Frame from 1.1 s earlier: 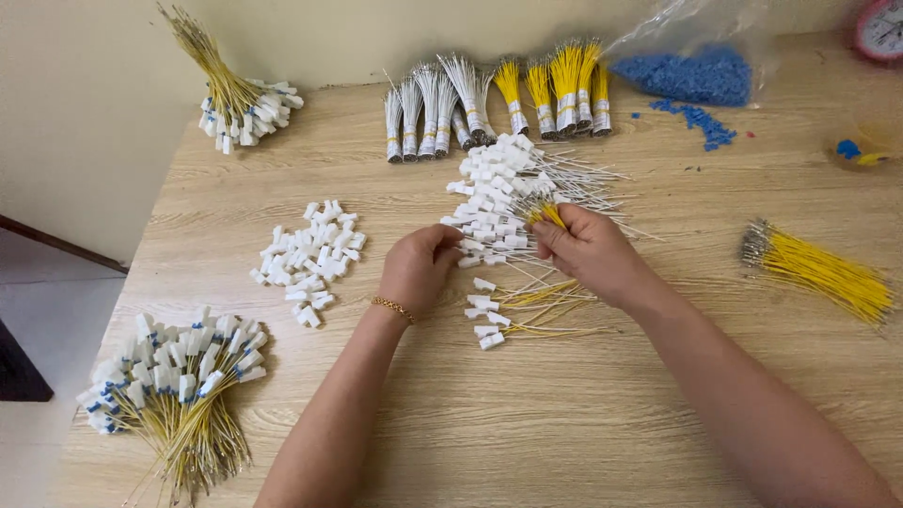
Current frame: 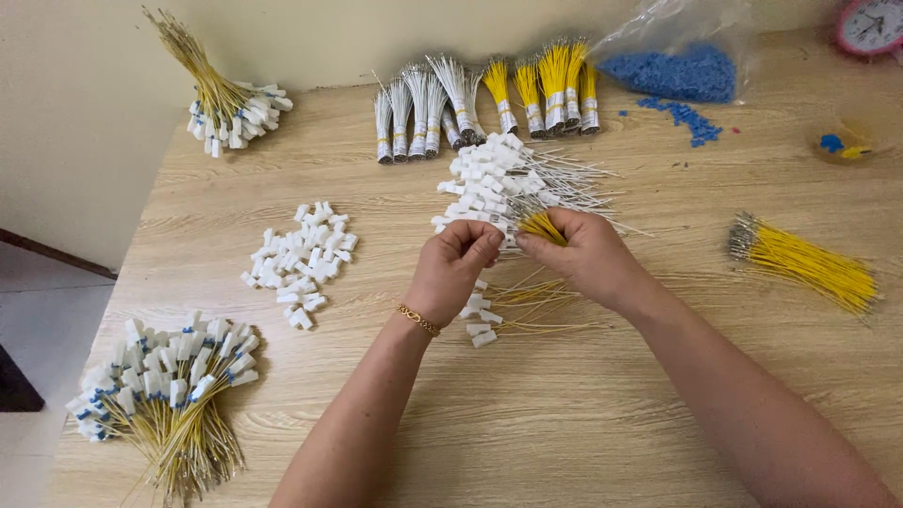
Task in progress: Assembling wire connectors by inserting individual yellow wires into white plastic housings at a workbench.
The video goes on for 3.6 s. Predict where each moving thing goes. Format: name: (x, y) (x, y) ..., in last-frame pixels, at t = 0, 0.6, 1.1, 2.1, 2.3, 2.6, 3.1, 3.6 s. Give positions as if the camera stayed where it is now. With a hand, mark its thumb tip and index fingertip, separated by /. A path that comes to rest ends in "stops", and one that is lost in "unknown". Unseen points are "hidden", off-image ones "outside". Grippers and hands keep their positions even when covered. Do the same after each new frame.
small bunch of yellow wires: (538, 224) (543, 224) (538, 231) (594, 182) (571, 207) (551, 218) (545, 225) (538, 233)
white connector housing with wire: (502, 240) (502, 238) (503, 241) (479, 287) stops
white connector housing with wire: hidden hidden hidden (456, 245) (462, 246) (478, 244) (508, 239) (508, 243)
left hand: (498, 236)/(497, 237) (493, 239)/(494, 223) (500, 243)/(499, 226) (463, 252)/(464, 235) (470, 256)/(469, 239) (489, 263)/(487, 252) (498, 241)/(500, 232) (507, 241)/(507, 245)
right hand: (517, 241)/(525, 241) (529, 239)/(535, 231) (530, 245)/(535, 245) (582, 186)/(574, 204) (559, 218)/(567, 227) (536, 225)/(546, 241) (535, 234)/(541, 252) (524, 242)/(541, 265)

